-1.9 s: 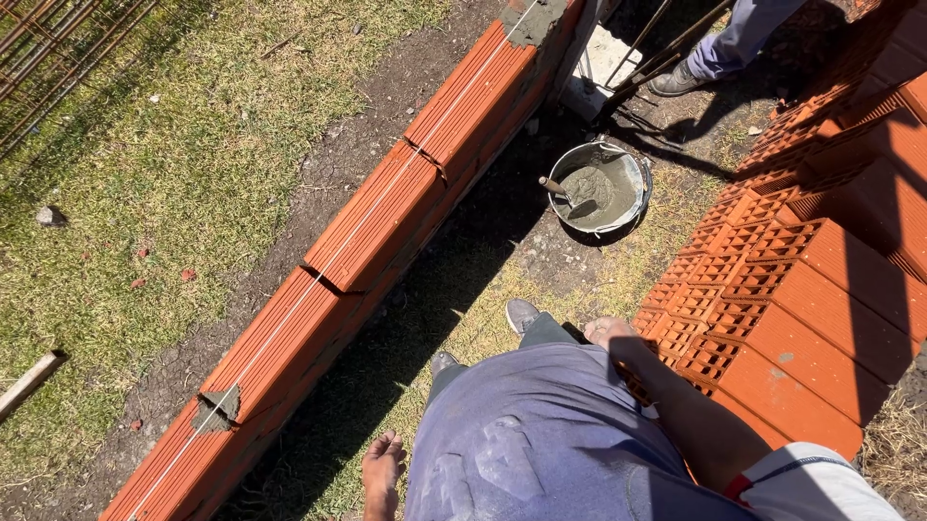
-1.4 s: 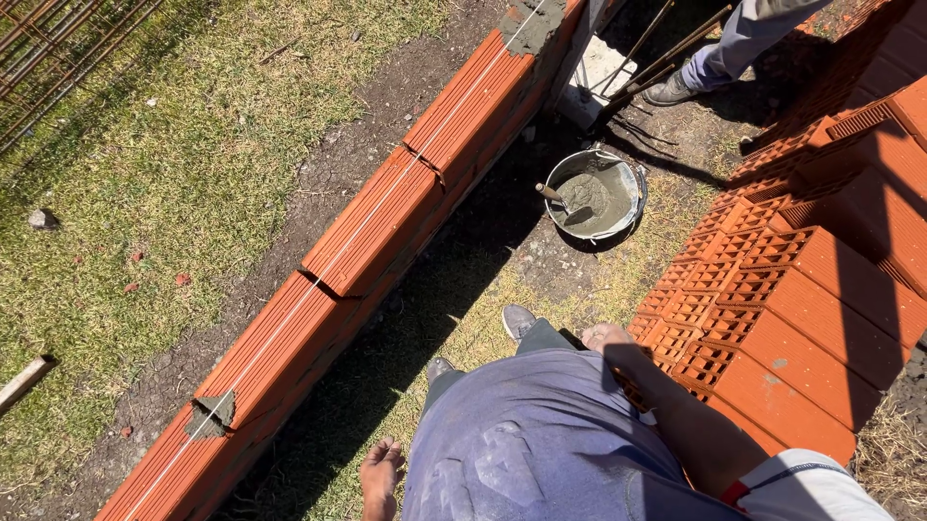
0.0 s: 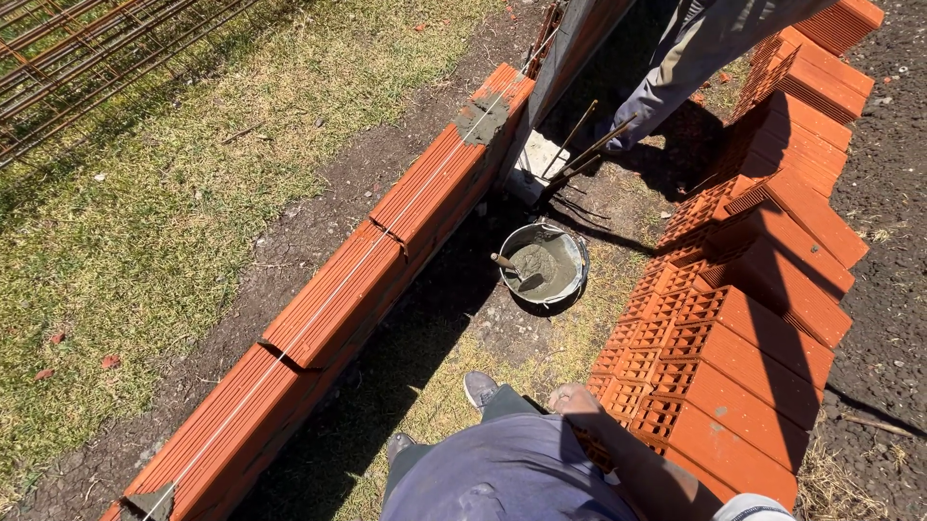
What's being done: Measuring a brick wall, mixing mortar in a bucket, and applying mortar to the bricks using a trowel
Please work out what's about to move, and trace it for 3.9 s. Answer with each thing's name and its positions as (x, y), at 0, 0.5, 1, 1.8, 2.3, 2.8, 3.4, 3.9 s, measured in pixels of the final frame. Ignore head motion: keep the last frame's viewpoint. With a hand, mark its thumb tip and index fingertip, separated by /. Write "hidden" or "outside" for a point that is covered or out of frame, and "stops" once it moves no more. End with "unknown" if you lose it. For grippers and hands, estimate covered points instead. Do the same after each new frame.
red tape measure: hidden hidden outside outside (704, 85) (517, 395) outside outside
right hand: (552, 405)/(546, 400) (546, 414)/(542, 408) (544, 417)/(546, 414) (546, 237)/(541, 242) (709, 109)/(688, 131) (109, 270)/(104, 272) outside outside

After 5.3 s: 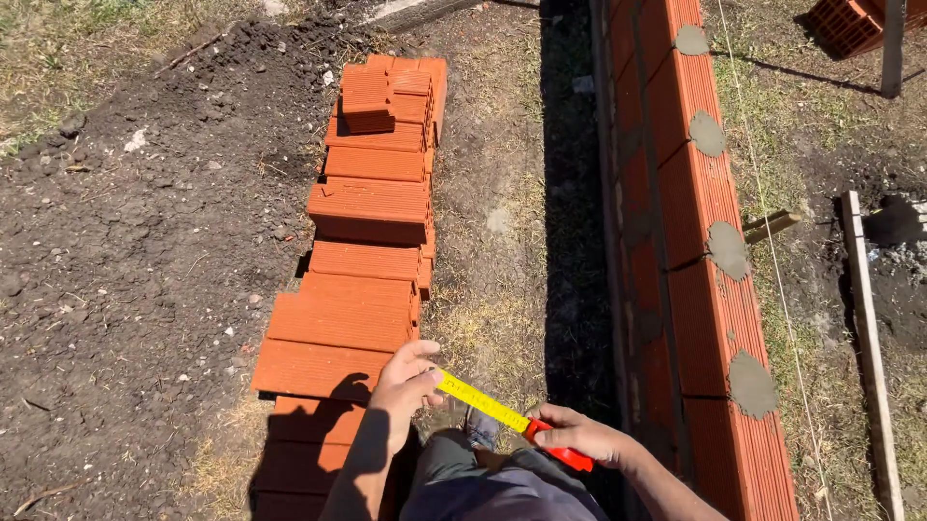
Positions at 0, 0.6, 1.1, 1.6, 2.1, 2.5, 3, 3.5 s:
red tape measure: (559, 446) (588, 156) outside outside outside outside stops
left hand: (435, 380)/(438, 356) (477, 27)/(463, 25) (466, 55)/(462, 62) (491, 5)/(488, 15) outside outside outside outside
right hand: (533, 445)/(526, 436) (582, 144)/(568, 151) outside unknown

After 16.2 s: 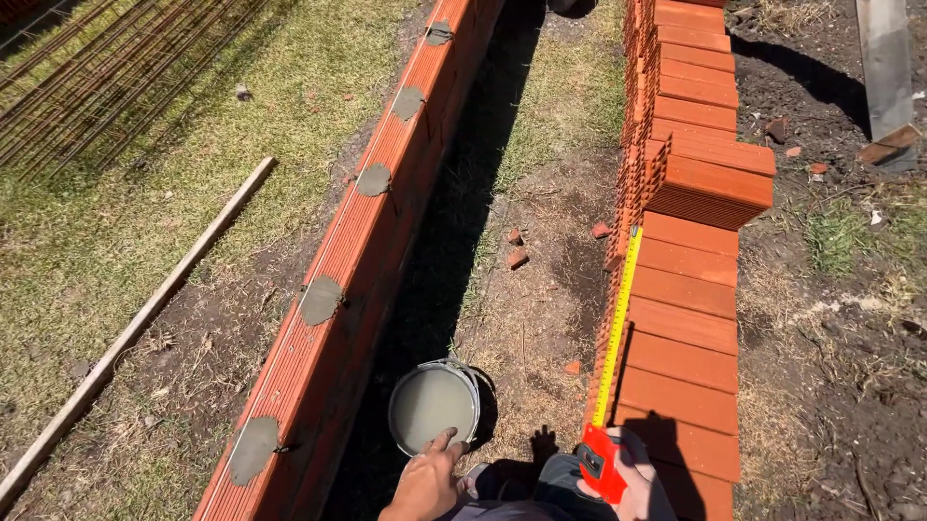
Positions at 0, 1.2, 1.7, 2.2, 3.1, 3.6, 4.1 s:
red tape measure: hidden (684, 186) (650, 107) outside outside outside outside
left hand: (462, 487)/(468, 450) (516, 236)/(509, 238) (522, 128)/(517, 131) (544, 64)/(538, 73) outside outside outside

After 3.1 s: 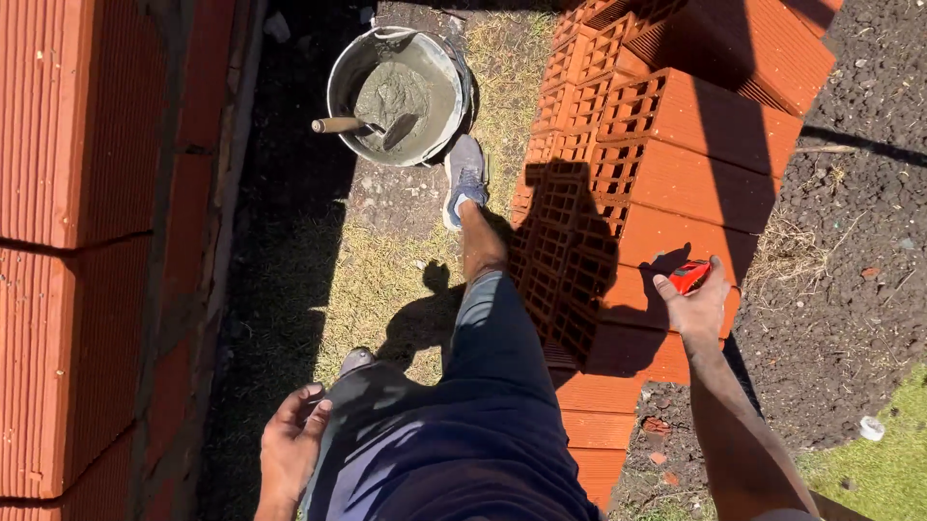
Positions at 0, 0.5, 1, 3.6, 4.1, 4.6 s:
red tape measure: (688, 276) (687, 223) (687, 223) hidden hidden hidden
gray bucket of mortar: (397, 97) (397, 97) (397, 97) outside outside outside
wooden-handled trowel: (368, 127) (368, 127) (368, 127) outside outside outside
left hand: (328, 406)/(324, 392) (431, 199)/(420, 187) (404, 65)/(391, 60) outside outside outside
right hand: (658, 281)/(721, 262) (771, 40)/(774, 51) unknown

